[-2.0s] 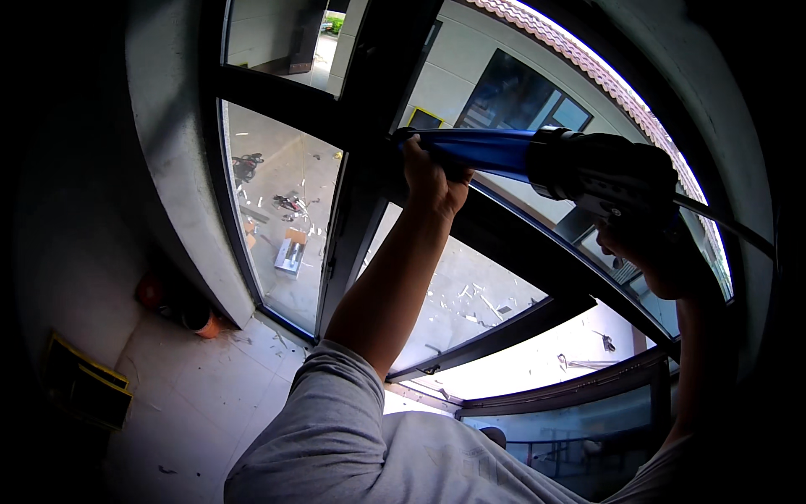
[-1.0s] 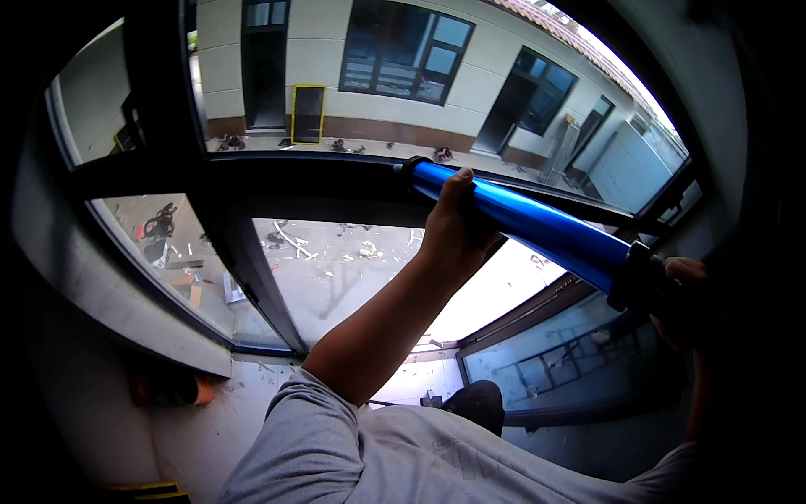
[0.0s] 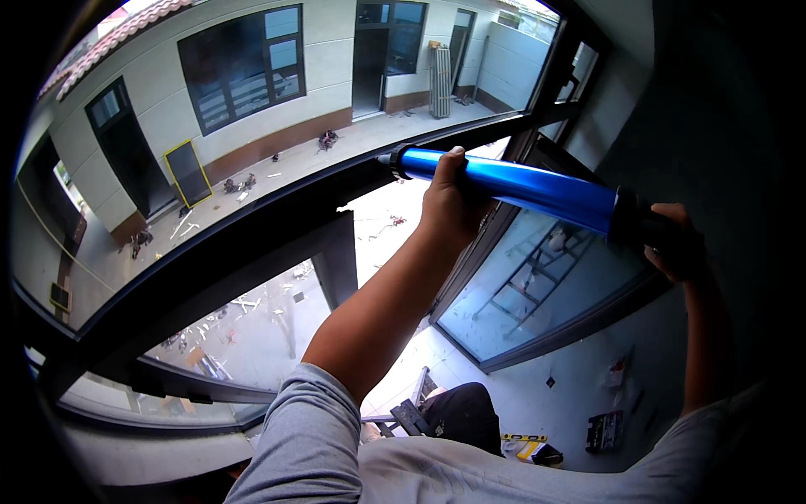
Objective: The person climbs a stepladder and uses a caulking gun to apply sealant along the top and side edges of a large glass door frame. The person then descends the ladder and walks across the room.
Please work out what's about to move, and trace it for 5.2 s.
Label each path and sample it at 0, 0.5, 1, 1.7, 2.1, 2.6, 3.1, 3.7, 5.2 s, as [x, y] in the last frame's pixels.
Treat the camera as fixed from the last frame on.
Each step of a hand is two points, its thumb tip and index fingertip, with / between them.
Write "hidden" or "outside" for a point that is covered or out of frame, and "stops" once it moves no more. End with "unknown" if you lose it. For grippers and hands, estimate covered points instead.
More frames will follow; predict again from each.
blue caulking gun: [548, 193] [575, 170] [586, 163] [594, 156] [606, 155] [613, 155] [605, 154] [608, 162] [115, 335]
left hand: [459, 150]/[471, 159] [503, 135]/[515, 143] [521, 128]/[529, 137] [542, 125]/[547, 136] [560, 121]/[561, 131] [567, 117]/[568, 127] [565, 118]/[563, 125] [566, 126]/[568, 138] [52, 323]/[75, 259]
right hand: [645, 232]/[656, 239] [652, 230]/[651, 233] [659, 218]/[654, 221] [661, 205]/[646, 211] [655, 201]/[643, 208] [649, 198]/[637, 205] [657, 202]/[629, 197] [650, 216]/[636, 236] [312, 346]/[288, 342]

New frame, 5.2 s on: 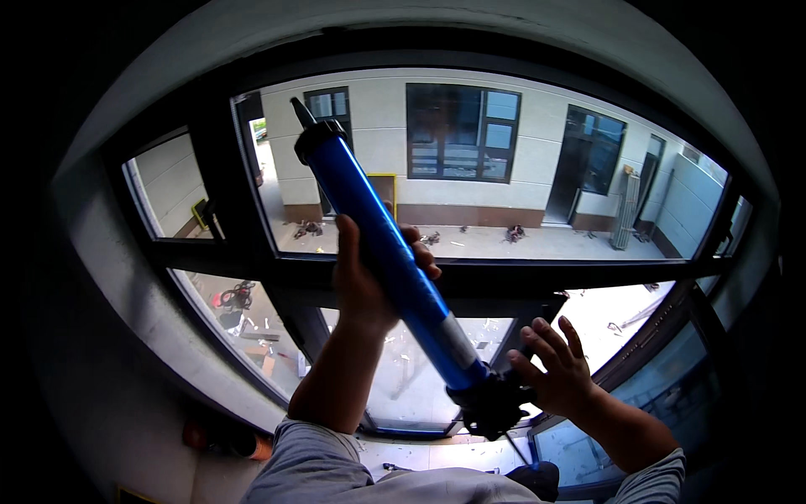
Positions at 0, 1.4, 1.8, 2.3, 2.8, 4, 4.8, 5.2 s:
blue caulking gun: [401, 277] [277, 262] [271, 266] [323, 268] [460, 261] [614, 259] [661, 259] [676, 258]
left hand: [331, 224]/[393, 205] [227, 181]/[283, 167] [224, 175]/[283, 165] [270, 164]/[336, 164] [402, 159]/[471, 169] [595, 179]/[626, 217] [681, 208]/[668, 223] [696, 211]/[680, 219]
right hand: [518, 369]/[511, 356] [389, 368]/[380, 339] [385, 366]/[379, 347] [441, 376]/[450, 366] [537, 393]/[565, 376] [636, 382]/[656, 374] [678, 357]/[692, 347] [692, 348]/[704, 338]

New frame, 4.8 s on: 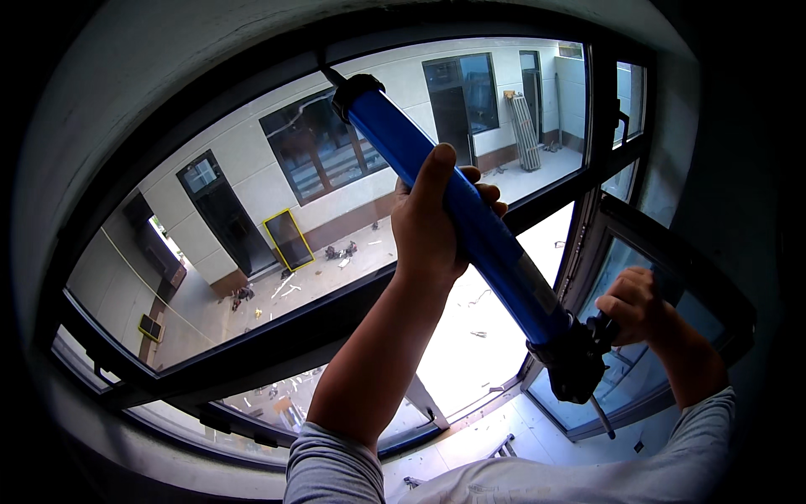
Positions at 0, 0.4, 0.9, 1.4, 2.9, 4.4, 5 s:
blue caulking gun: [476, 227] [516, 206] [539, 195] [589, 168] [650, 147] [605, 255] [605, 266]
left hand: [446, 150]/[463, 171] [501, 129]/[498, 148] [522, 119]/[515, 134] [578, 105]/[567, 117] [630, 78]/[617, 91] [604, 190]/[597, 204] [599, 209]/[588, 224]
right hand: [587, 330]/[609, 305] [614, 302]/[631, 279] [626, 281]/[633, 246] [653, 241]/[664, 223] [695, 216]/[695, 189] [628, 323]/[643, 324] [622, 358]/[637, 313]

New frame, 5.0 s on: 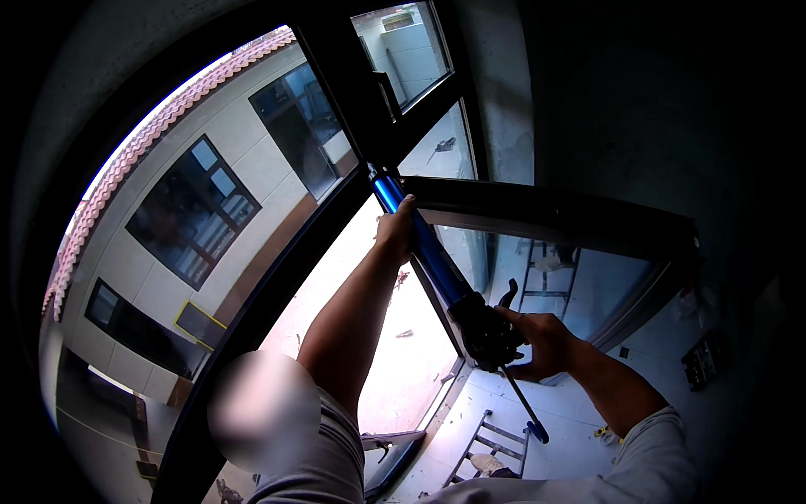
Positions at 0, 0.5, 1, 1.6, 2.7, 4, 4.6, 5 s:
blue caulking gun: [437, 262] [449, 267] [397, 393] [377, 500] outside [374, 500] [354, 483] [364, 481]
left hand: [410, 195]/[412, 212] [426, 196]/[428, 210] [393, 380]/[392, 374] outside outside outside [355, 503]/[350, 497] [371, 495]/[365, 489]
right hand: [504, 360]/[497, 309] [514, 366]/[509, 325] [514, 404]/[489, 394] [461, 490]/[457, 484] [448, 496]/[463, 486] outside outside outside/[480, 503]

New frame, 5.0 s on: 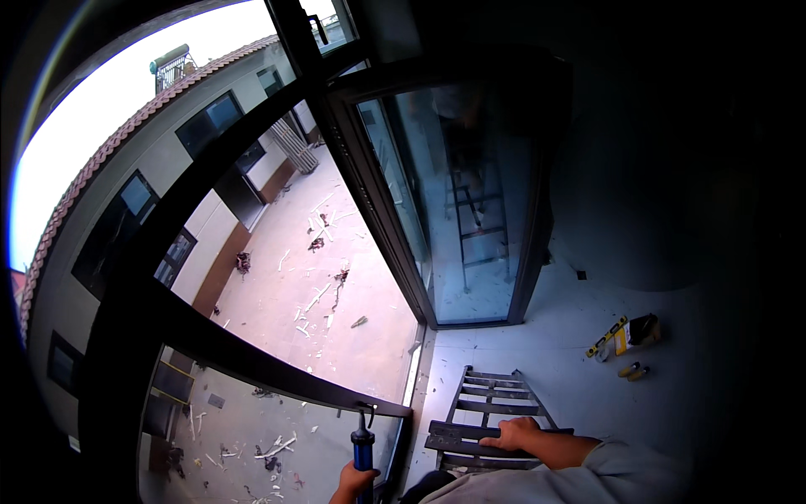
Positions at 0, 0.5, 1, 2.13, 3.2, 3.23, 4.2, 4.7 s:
blue caulking gun: [363, 460] [388, 455] [385, 480] outside outside outside outside outside
metal stepladder: [491, 416] [491, 416] [491, 416] [491, 416] [496, 438] [493, 443] outside outside
left hand: [377, 473]/[368, 470] [399, 461]/[390, 457] [397, 483]/[386, 480] outside outside outside outside outside
right hand: [481, 442]/[506, 433] [496, 443]/[522, 432] [511, 442]/[533, 431] [507, 447]/[524, 399] [523, 422]/[525, 406] [520, 430]/[522, 414] outside outside

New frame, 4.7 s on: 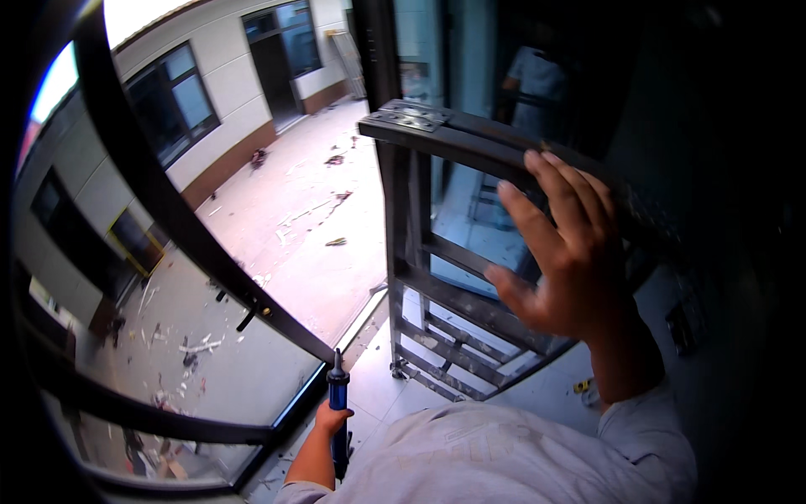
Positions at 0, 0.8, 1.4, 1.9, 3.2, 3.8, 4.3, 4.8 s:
blue caulking gun: [338, 413] [360, 470] [349, 448] [353, 460] [330, 411] [355, 374] [346, 290] [326, 251]
metal stepladder: [485, 283] [485, 260] [489, 257] [492, 260] [588, 335] [568, 387] [549, 401] [558, 347]
left hand: [351, 414]/[342, 409] [377, 478]/[369, 483] [364, 449]/[353, 449] [369, 464]/[359, 467] [341, 418]/[336, 410] [366, 379]/[360, 369] [357, 297]/[353, 288] [335, 257]/[329, 252]
right hand: [506, 259]/[516, 191] [604, 271]/[586, 257] [587, 289]/[573, 289] [587, 288]/[574, 285] [659, 384]/[643, 390] [642, 442]/[641, 437] [481, 442]/[477, 450] [462, 332]/[463, 338]

